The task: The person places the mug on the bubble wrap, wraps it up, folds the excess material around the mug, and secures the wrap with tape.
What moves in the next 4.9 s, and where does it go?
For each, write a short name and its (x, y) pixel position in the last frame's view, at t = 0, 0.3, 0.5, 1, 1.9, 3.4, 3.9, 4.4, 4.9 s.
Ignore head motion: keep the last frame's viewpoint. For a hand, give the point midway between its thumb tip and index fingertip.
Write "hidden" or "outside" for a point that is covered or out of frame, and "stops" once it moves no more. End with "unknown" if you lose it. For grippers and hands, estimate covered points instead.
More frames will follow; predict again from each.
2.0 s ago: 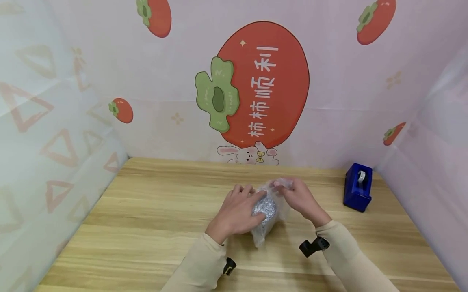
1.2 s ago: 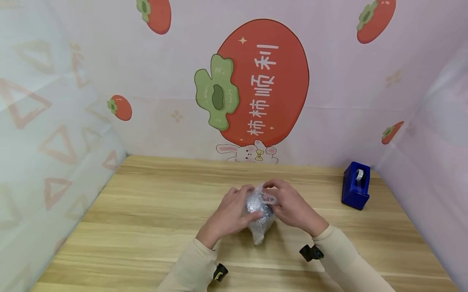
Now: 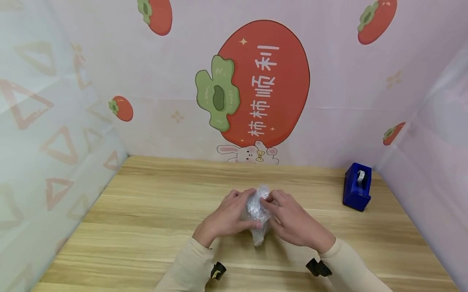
bubble-wrapped mug: (257, 212) (259, 212) (259, 211) (261, 210) (263, 213) (268, 211) stops
right hand: (262, 209) (265, 212) (264, 212) (266, 211) (269, 206) (356, 188) (361, 194) stops

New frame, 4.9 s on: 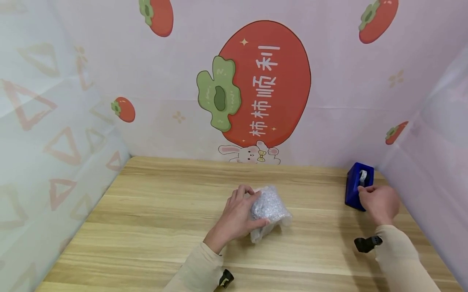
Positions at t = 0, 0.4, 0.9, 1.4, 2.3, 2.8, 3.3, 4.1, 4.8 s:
strip of clear tape: hidden hidden hidden hidden (363, 190) (356, 198) stops
right hand: (360, 193) (363, 192) (361, 190) (355, 190) (358, 197) (348, 205) (344, 204) (349, 199) (350, 201)

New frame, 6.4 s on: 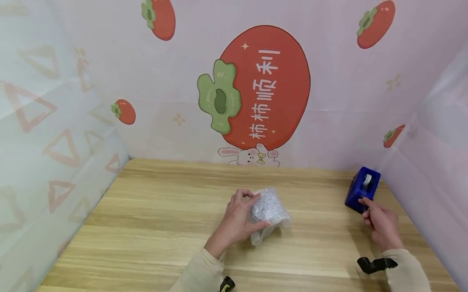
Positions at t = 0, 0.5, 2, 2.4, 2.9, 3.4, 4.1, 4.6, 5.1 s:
strip of clear tape: (363, 200) (362, 199) (350, 201) (325, 199) (314, 199) (291, 197) (266, 196) (261, 199) (262, 200)
left hand: (262, 209) (262, 209) (261, 209) (261, 209) (261, 209) (261, 209) (256, 203) stops
right hand: (360, 200) (359, 198) (344, 199) (322, 200) (312, 202) (290, 204) (265, 200) (259, 202) (258, 203)

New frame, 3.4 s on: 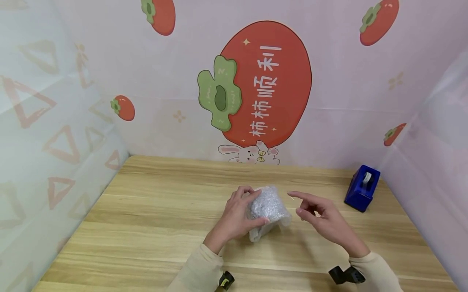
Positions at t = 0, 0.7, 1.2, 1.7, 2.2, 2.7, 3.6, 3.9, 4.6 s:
strip of clear tape: (291, 195) (266, 194) (261, 197) (262, 198) (262, 198) hidden hidden hidden hidden
left hand: (261, 207) (256, 201) (255, 200) (254, 200) (254, 200) (254, 200) (254, 200) (253, 199) (257, 204)
right hand: (290, 202) (266, 198) (259, 200) (258, 201) (259, 200) (260, 193) (264, 197) (266, 198) (273, 203)

